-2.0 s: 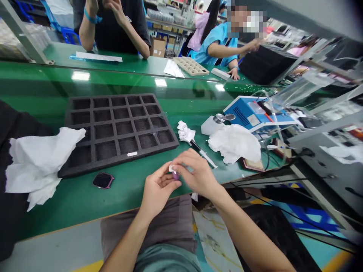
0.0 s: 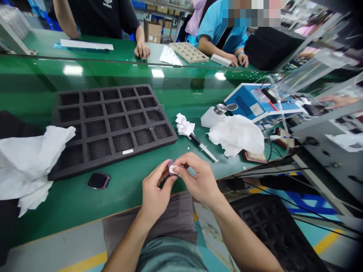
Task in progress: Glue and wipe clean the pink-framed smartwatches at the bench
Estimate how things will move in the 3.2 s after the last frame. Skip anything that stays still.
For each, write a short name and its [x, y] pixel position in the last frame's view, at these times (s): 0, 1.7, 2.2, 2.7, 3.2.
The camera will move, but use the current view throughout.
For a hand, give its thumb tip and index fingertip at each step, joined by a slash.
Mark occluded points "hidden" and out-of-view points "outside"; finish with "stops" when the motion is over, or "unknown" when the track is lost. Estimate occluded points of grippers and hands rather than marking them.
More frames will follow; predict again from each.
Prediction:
small folded white wipe: [173, 170] [181, 147] [226, 139] [188, 137] [168, 135]
left hand: [176, 176]/[172, 161] [175, 166]/[167, 155] [175, 169]/[168, 157] [173, 172]/[168, 159] [168, 171]/[164, 158]
right hand: [175, 165]/[174, 170] [183, 146]/[186, 150] [230, 130]/[225, 136] [186, 129]/[185, 132] [170, 136]/[168, 141]

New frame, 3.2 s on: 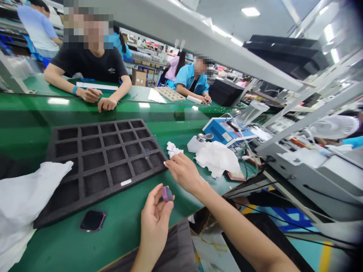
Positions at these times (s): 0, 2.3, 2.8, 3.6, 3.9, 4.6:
pink-framed smartwatch: [167, 194] hidden hidden [185, 190] [187, 198] [189, 195]
small folded white wipe: [166, 164] hidden hidden [196, 186] [189, 191] [196, 193]

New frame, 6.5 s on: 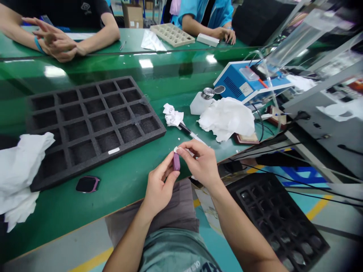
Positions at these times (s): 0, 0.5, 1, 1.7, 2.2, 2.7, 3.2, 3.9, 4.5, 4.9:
pink-framed smartwatch: [176, 162] [174, 160] [173, 160] [168, 161] [168, 156] [169, 158] [171, 159] [177, 163] [179, 165] [177, 167]
small folded white wipe: [176, 150] [175, 149] [173, 151] [168, 151] [165, 161] [184, 149] [169, 167] [184, 162] [179, 154] [179, 162]
left hand: [178, 170]/[175, 152] [176, 169]/[172, 150] [175, 168]/[172, 150] [174, 166]/[171, 149] [173, 166]/[169, 149] [173, 168]/[169, 150] [180, 170]/[172, 152] [182, 174]/[177, 152] [185, 174]/[178, 151] [182, 173]/[179, 157]
right hand: [180, 149]/[179, 152] [178, 149]/[177, 152] [175, 150]/[174, 152] [170, 150]/[168, 153] [170, 155]/[169, 158] [182, 141]/[183, 147] [173, 161]/[175, 165] [182, 158]/[183, 161] [179, 151]/[180, 156] [181, 157]/[182, 162]

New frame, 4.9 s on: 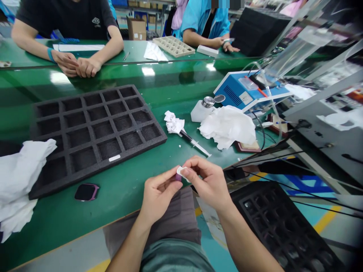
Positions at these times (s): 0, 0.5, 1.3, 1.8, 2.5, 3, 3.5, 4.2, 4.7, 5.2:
pink-framed smartwatch: [178, 176] [179, 174] [176, 172] [176, 172] [177, 173] [175, 171] [169, 170] [166, 171] [165, 167] [171, 171]
small folded white wipe: [180, 171] [184, 161] [184, 158] [179, 178] [183, 173] [173, 160] [168, 164] [166, 167] [179, 168] [176, 160]
left hand: [183, 182]/[180, 166] [182, 182]/[178, 165] [180, 181]/[175, 165] [180, 182]/[177, 163] [180, 181]/[177, 162] [181, 179]/[176, 162] [174, 177]/[171, 162] [171, 177]/[168, 161] [164, 172]/[163, 158] [165, 174]/[172, 162]
right hand: [182, 166]/[183, 171] [185, 161]/[186, 165] [185, 159]/[185, 162] [179, 176]/[180, 179] [183, 169]/[183, 172] [176, 160]/[175, 164] [170, 164]/[168, 167] [172, 164]/[170, 168] [179, 161]/[179, 165] [177, 159]/[177, 161]

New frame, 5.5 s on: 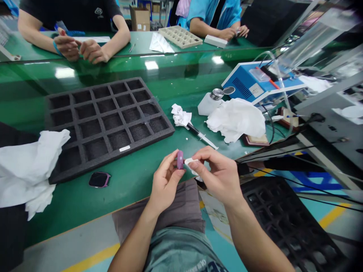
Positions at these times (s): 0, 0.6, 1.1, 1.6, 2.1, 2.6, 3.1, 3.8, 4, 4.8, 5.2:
pink-framed smartwatch: [180, 159] [183, 160] [184, 161] [186, 163] [187, 167] [185, 163] [186, 164] [186, 164] [186, 163] [185, 163] [181, 160]
small folded white wipe: [189, 163] [194, 157] [192, 147] [186, 151] [187, 156] [196, 158] [199, 151] [199, 152] [201, 157] [190, 148] [198, 150]
left hand: [183, 168]/[180, 151] [186, 169]/[183, 152] [187, 171]/[183, 152] [189, 173]/[185, 153] [189, 178]/[184, 154] [191, 173]/[184, 155] [191, 174]/[185, 156] [191, 174]/[185, 155] [192, 173]/[185, 153] [190, 171]/[186, 153] [183, 165]/[178, 147]
right hand: [189, 160]/[190, 164] [193, 153]/[192, 157] [192, 143]/[192, 147] [187, 150]/[186, 154] [187, 156]/[188, 158] [194, 155]/[193, 159] [200, 149]/[199, 153] [199, 148]/[199, 152] [200, 155]/[200, 158] [191, 150]/[192, 153] [199, 149]/[200, 151]

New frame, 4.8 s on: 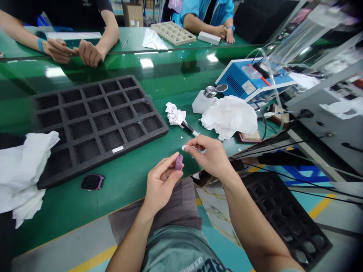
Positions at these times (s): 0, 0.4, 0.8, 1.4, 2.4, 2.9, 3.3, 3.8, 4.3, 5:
pink-framed smartwatch: [179, 162] [176, 160] [184, 165] [178, 162] [170, 162] [165, 163] stops
small folded white wipe: [184, 147] [192, 149] [189, 173] [194, 160] [180, 158] [169, 163] [170, 158] [166, 166] [181, 150] [179, 149]
left hand: [183, 170]/[180, 153] [177, 165]/[172, 146] [190, 176]/[182, 155] [187, 171]/[176, 155] [179, 170]/[176, 154] [175, 169]/[173, 156] [174, 172]/[172, 156] [173, 172]/[170, 156] [171, 172]/[172, 156] [170, 173]/[171, 154]
right hand: [186, 149]/[187, 152] [193, 148]/[194, 151] [190, 170]/[191, 174] [192, 156]/[194, 159] [180, 156]/[180, 159] [173, 159]/[171, 163] [172, 158]/[171, 163] [170, 158]/[170, 163] [180, 149]/[180, 152] [179, 146]/[179, 149]

